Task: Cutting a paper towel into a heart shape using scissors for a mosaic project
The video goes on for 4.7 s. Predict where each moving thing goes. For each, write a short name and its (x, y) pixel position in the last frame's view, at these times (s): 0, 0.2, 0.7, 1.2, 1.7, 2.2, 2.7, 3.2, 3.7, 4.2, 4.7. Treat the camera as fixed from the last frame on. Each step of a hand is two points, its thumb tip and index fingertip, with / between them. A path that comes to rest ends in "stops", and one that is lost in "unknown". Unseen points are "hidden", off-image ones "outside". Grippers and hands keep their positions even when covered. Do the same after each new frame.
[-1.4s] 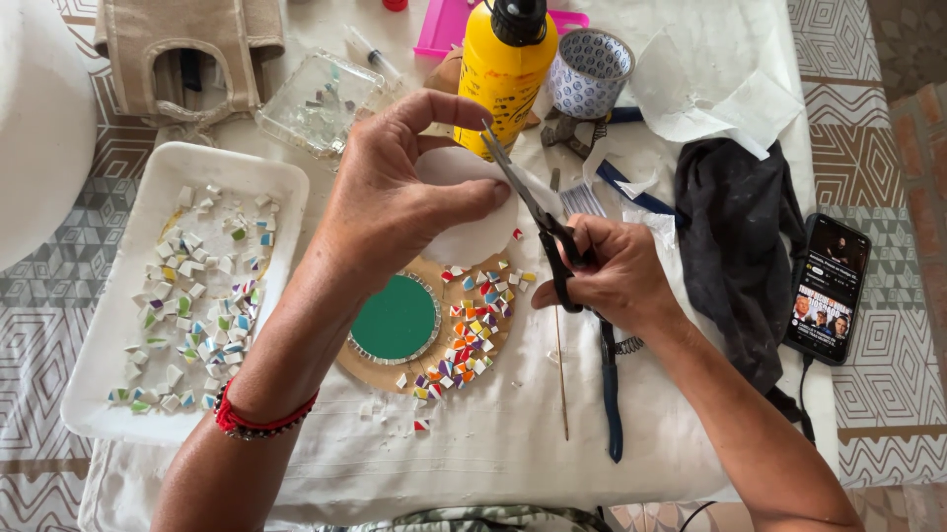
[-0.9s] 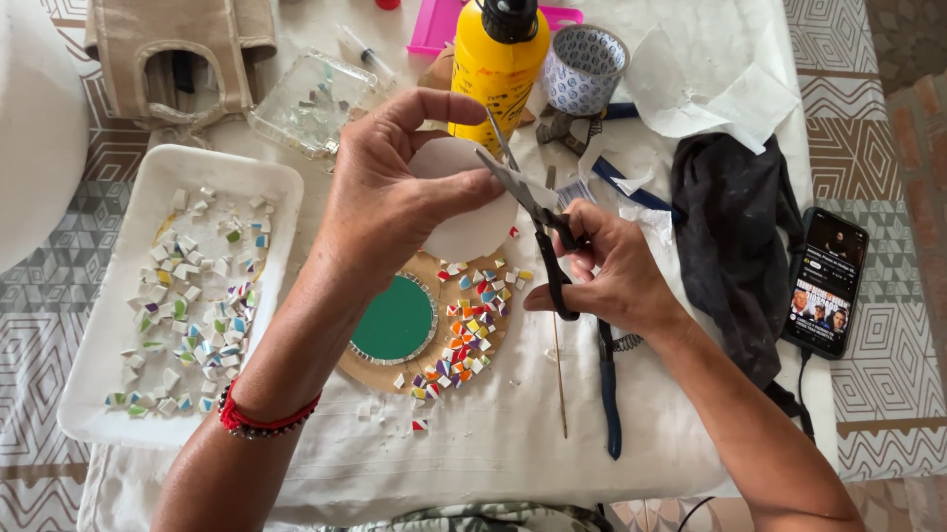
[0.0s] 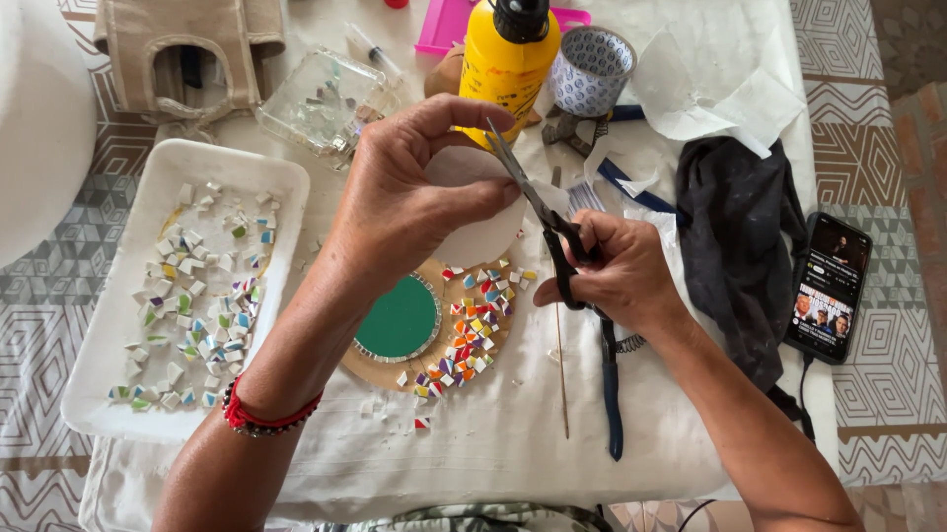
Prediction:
black-handled scissors: (546, 220) (552, 218) (619, 190) (618, 239) (622, 234) (714, 202) (767, 214) (664, 199) (705, 181) (861, 90) (795, 64)
rounded white paper cutout: (472, 207) (475, 209) (492, 198) (400, 309) (395, 314) (408, 313) (564, 261) (550, 283) (567, 286) (627, 161) (622, 171)
curved white paper offcut: (550, 198) (553, 191) (547, 261) (547, 261) (547, 261) (547, 261) hidden hidden hidden (624, 206) hidden
left hand: (510, 190)/(510, 133) (514, 193)/(510, 143) (487, 170)/(515, 134) (386, 286)/(368, 254) (362, 285)/(345, 257) (384, 294)/(377, 267) (549, 235)/(560, 209) (531, 275)/(541, 265) (530, 282)/(552, 277) (602, 176)/(613, 142) (627, 228)/(618, 224)
right hand: (535, 293)/(599, 267) (534, 288)/(600, 266) (612, 253)/(658, 251) (643, 286)/(662, 262) (645, 279)/(662, 251) (677, 232)/(697, 233) (714, 221)/(726, 228) (684, 214)/(713, 204) (661, 206)/(692, 182) (807, 140)/(863, 137) (747, 119)/(804, 103)

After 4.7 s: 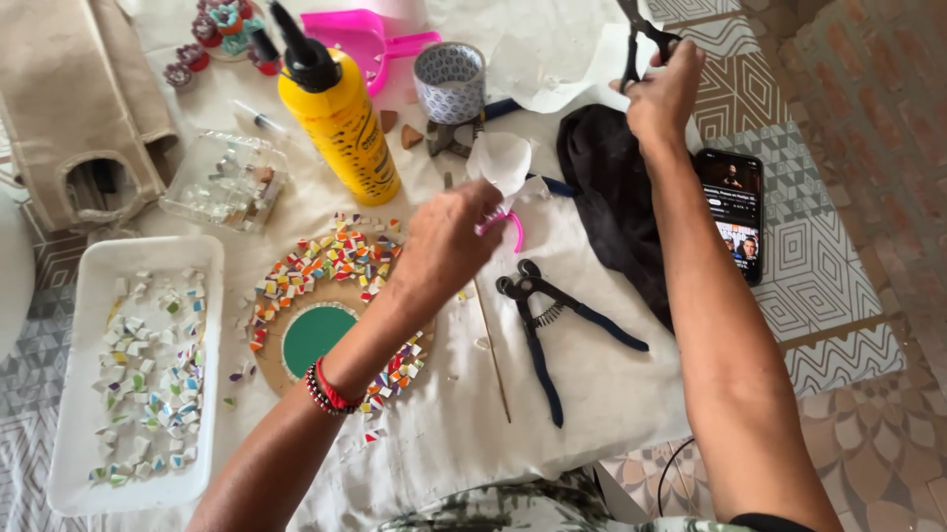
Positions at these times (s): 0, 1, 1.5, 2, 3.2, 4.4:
black-handled scissors: (636, 24) (547, 158) (423, 252) (314, 298) (488, 218) hidden
white paper towel sheet: (577, 71) (475, 302) (375, 356) (312, 389) stops
left hand: (504, 215)/(495, 214) (385, 310)/(390, 245) (281, 376)/(247, 365) (198, 421)/(193, 406) (319, 409)/(292, 384) (24, 225)/(65, 239)
right hand: (615, 83)/(656, 56) (482, 241)/(505, 191) (411, 294)/(420, 245) (329, 323)/(327, 275) (503, 264)/(510, 210) (396, 304)/(395, 259)

